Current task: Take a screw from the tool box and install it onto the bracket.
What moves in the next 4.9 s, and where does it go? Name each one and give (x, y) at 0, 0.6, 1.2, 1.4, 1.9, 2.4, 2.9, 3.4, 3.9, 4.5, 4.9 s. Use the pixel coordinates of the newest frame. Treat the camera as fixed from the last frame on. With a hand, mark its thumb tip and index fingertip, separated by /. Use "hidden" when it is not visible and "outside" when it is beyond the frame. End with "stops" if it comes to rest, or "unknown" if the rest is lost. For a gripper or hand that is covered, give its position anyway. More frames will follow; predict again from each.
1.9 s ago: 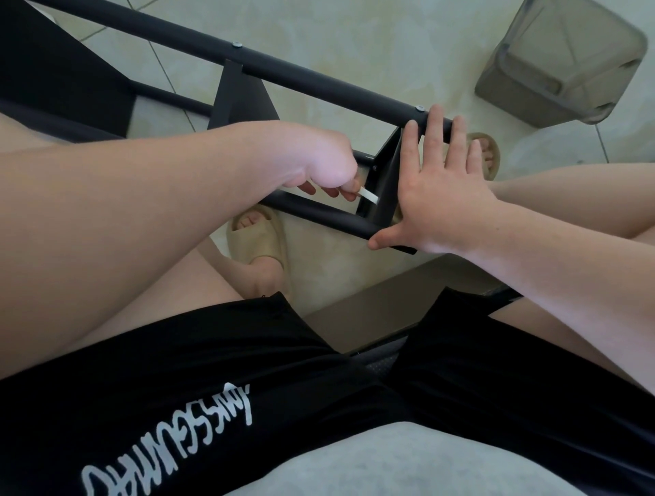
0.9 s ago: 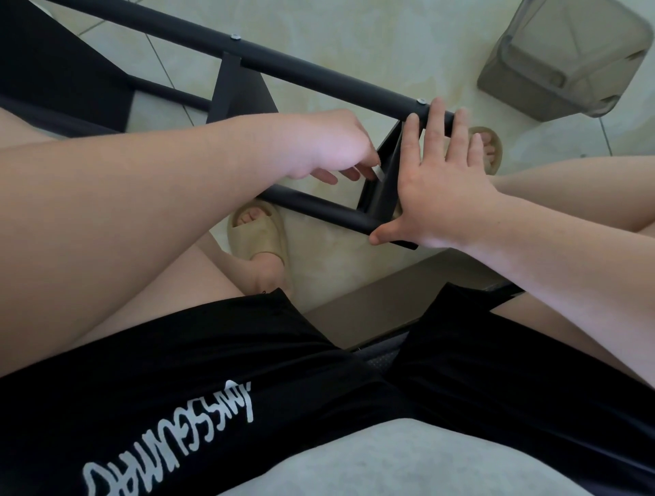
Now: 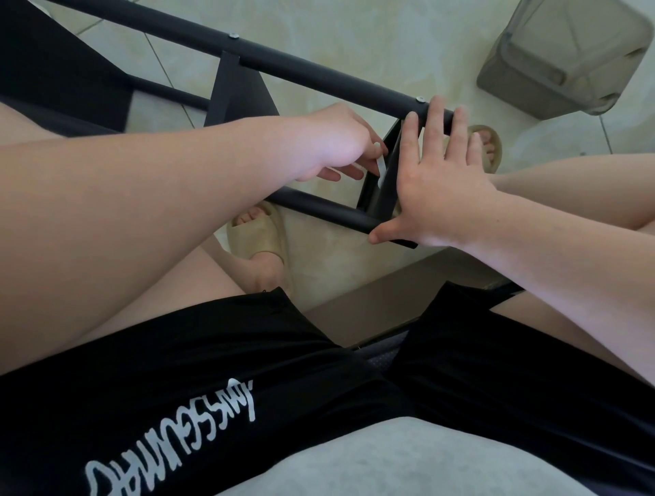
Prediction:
small silver wrench: (382, 168) (378, 175) (378, 180) (378, 178) (375, 181) (370, 185) (367, 191) (367, 197) (374, 182) (377, 175) (380, 170)
left hand: (378, 145)/(387, 151) (375, 156)/(381, 165) (375, 164)/(381, 171) (377, 163)/(379, 174) (370, 165)/(374, 170) (360, 172)/(364, 182) (353, 183)/(357, 196) (353, 192)/(354, 197) (365, 176)/(372, 180) (380, 155)/(383, 157) (379, 150)/(386, 156)

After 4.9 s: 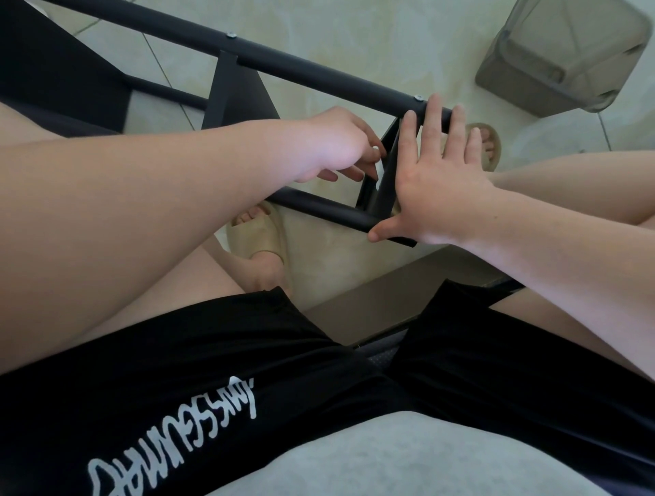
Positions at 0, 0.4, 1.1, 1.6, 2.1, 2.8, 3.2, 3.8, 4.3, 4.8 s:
black metal shelf rack: (237, 96) (237, 96) (236, 93) (236, 90) (237, 89) (237, 92) (236, 85) (208, 59) (157, 2) outside
small silver wrench: (379, 169) (378, 178) (376, 180) (372, 182) (368, 186) (364, 194) (362, 186) (359, 80) outside outside
left hand: (377, 149)/(384, 155) (377, 160)/(380, 169) (372, 168)/(375, 177) (366, 170)/(368, 175) (356, 175)/(360, 181) (348, 191)/(352, 196) (343, 181)/(339, 190) (322, 100)/(321, 99) outside outside
right hand: (360, 231)/(413, 108) (361, 232)/(413, 109) (359, 232)/(413, 109) (360, 233)/(413, 109) (360, 233)/(412, 109) (360, 233)/(413, 110) (363, 232)/(410, 108) (390, 157)/(409, 112) (380, 47)/outside outside

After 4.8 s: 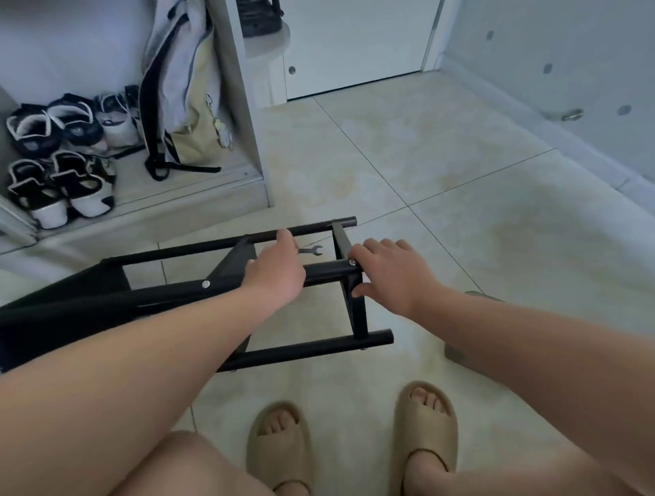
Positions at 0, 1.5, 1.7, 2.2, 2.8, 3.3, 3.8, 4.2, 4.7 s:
black metal shelf rack: (223, 282) (266, 298) (267, 298) (270, 299) (272, 301) (268, 310) stops
small silver wrench: (310, 251) (336, 343) (341, 341) (351, 339) (349, 327) (352, 341) stops
left hand: (284, 261)/(292, 249) (317, 339)/(318, 341) (324, 338)/(327, 347) (341, 336)/(345, 336) (350, 323)/(347, 322) (349, 330)/(349, 333) (352, 339)/(352, 341) (352, 336)/(353, 338) (351, 341)/(352, 343)
right hand: (350, 286)/(355, 257) (375, 363)/(366, 317) (369, 363)/(359, 295) (365, 361)/(354, 296) (365, 362)/(355, 298) (358, 380)/(354, 314) stops

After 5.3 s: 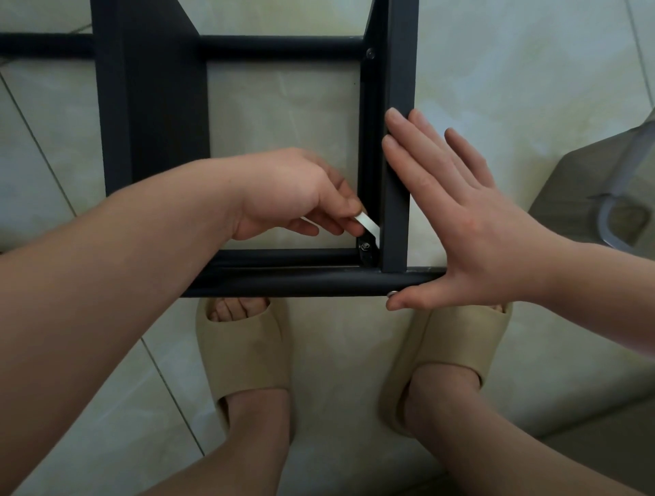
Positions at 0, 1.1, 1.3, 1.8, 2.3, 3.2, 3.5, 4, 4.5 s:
small silver wrench: (367, 223) (366, 238) (366, 243) (369, 216) (373, 205) (373, 213) (374, 212) (370, 218) (365, 225)
left hand: (355, 213)/(360, 219) (350, 240)/(357, 253) (353, 247)/(354, 257) (353, 214)/(366, 213) (372, 195)/(372, 190) (368, 199)/(373, 204) (369, 200)/(378, 208) (360, 210)/(364, 214) (350, 220)/(357, 223)

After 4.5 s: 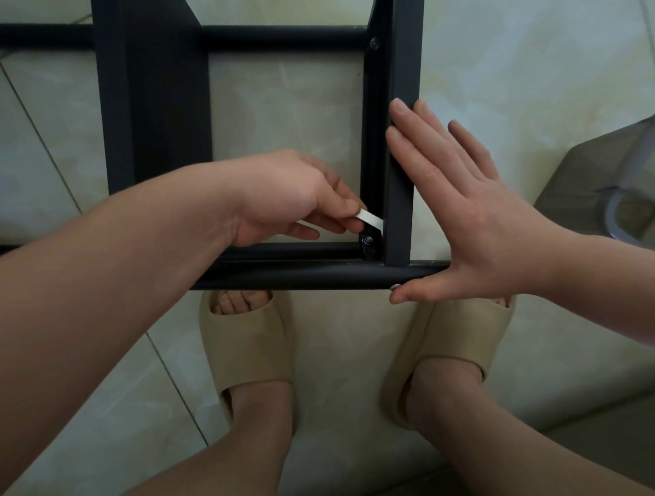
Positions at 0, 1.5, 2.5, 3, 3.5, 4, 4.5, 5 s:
small silver wrench: (368, 218) (375, 218) (377, 193) (379, 202) (377, 206) (372, 212) (373, 212) (369, 217)
left hand: (353, 213)/(360, 216) (365, 210)/(374, 210) (374, 176)/(382, 183) (376, 186)/(381, 196) (373, 192)/(380, 202) (364, 199)/(373, 209) (366, 200)/(374, 207) (357, 208)/(369, 216)

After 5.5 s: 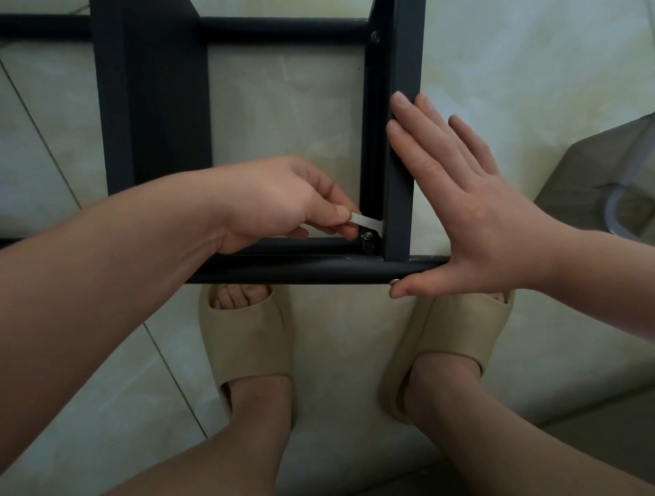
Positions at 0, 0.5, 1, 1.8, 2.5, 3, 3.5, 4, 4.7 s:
small silver wrench: (364, 221) (365, 235) (358, 229) (374, 195) (374, 200) (375, 204) (370, 212) (366, 220) (366, 231)
left hand: (344, 219)/(352, 231) (348, 239)/(351, 249) (352, 210)/(357, 218) (370, 175)/(373, 179) (372, 186)/(373, 190) (371, 193)/(371, 201) (357, 205)/(362, 211) (347, 217)/(349, 219) (347, 235)/(348, 245)

